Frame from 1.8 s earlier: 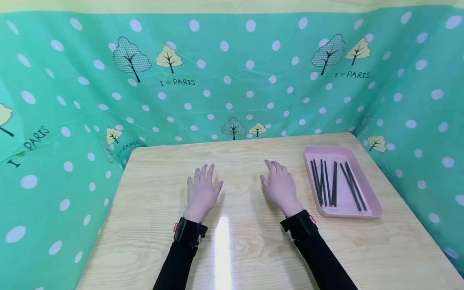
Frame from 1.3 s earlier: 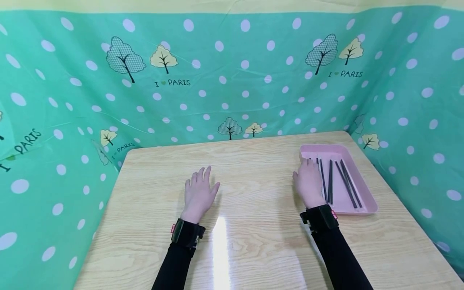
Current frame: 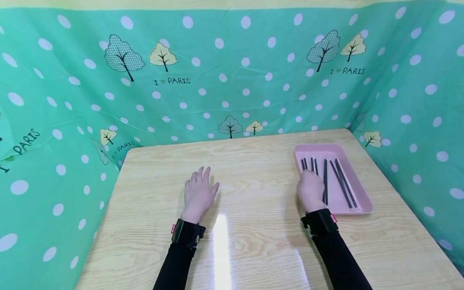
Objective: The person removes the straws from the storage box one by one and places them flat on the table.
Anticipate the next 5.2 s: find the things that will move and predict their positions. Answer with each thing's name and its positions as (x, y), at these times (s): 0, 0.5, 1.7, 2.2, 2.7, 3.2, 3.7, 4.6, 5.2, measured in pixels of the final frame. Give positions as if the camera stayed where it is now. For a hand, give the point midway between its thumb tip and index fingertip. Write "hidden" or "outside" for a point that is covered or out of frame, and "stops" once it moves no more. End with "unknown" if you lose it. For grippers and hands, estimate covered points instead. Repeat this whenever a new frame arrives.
pink plastic tray: (332, 179) (317, 179) (266, 183) (253, 186) (244, 195) (243, 200) (243, 201) (229, 202) (207, 201)
right hand: (308, 181) (294, 185) (255, 203) (247, 213) (246, 224) (248, 231) (249, 232) (251, 209) (250, 209)

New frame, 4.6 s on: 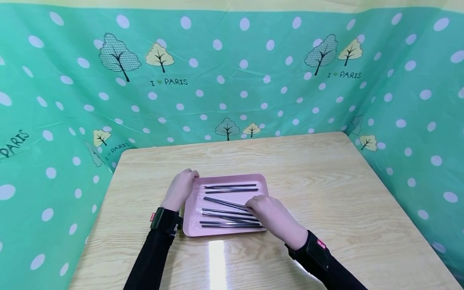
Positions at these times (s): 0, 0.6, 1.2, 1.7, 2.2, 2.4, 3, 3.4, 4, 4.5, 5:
pink plastic tray: (226, 205) (204, 205) (196, 204) stops
wrapped black straw: (232, 191) (232, 191) (232, 191) (232, 191) (197, 190) (198, 190) (201, 185) (213, 183) (252, 177) (282, 176) (284, 180)
left hand: (196, 180) (172, 181) (164, 181) stops
right hand: (249, 212) (248, 212) (227, 197) (205, 189) (203, 192) (202, 193) (205, 188) (217, 185) (263, 179) (290, 179) (291, 183)

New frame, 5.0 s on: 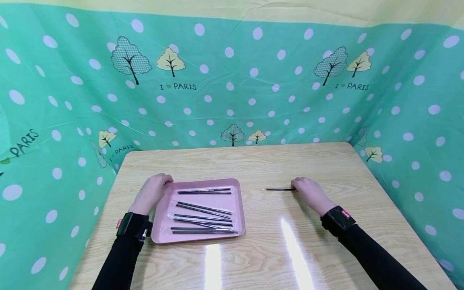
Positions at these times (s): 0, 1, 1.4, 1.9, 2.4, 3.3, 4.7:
wrapped black straw: (204, 190) (204, 190) (204, 190) (199, 191) (201, 191) (205, 189) (290, 188)
right hand: (297, 191) (247, 181) (211, 187) (206, 194) (205, 194) (208, 192) (294, 191)

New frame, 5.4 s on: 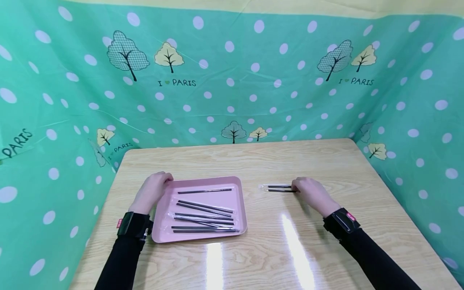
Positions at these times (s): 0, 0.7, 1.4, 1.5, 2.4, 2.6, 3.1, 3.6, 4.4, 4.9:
wrapped black straw: (204, 191) (204, 191) (204, 191) (204, 191) (201, 192) (201, 192) (202, 193) (204, 191) (226, 185) (253, 184)
right hand: (298, 192) (296, 191) (254, 184) (244, 185) (204, 193) (205, 193) (205, 194) (208, 192) (232, 186) (260, 185)

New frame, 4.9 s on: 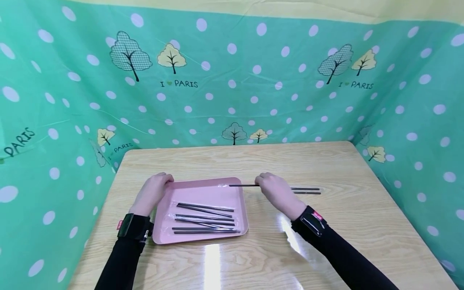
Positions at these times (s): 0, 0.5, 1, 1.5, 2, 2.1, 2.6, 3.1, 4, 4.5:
wrapped black straw: (256, 185) (285, 188) (293, 193) (293, 193) (293, 194) (297, 194) stops
right hand: (261, 187) (291, 192) (299, 195) (301, 195) (295, 196) (291, 196) (263, 193) (220, 198) (207, 211) (208, 208)

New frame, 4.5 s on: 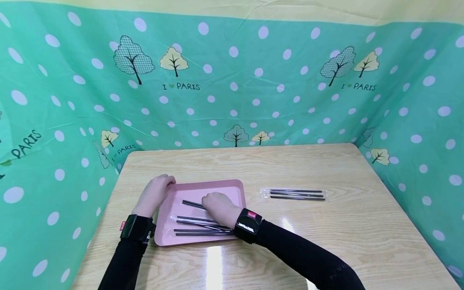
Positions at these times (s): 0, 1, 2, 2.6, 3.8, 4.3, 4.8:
wrapped black straw: (207, 206) (208, 210) (226, 201) (266, 198) (297, 201) stops
right hand: (209, 210) (214, 209) (233, 203) (272, 201) (304, 201) (307, 202) (302, 202)

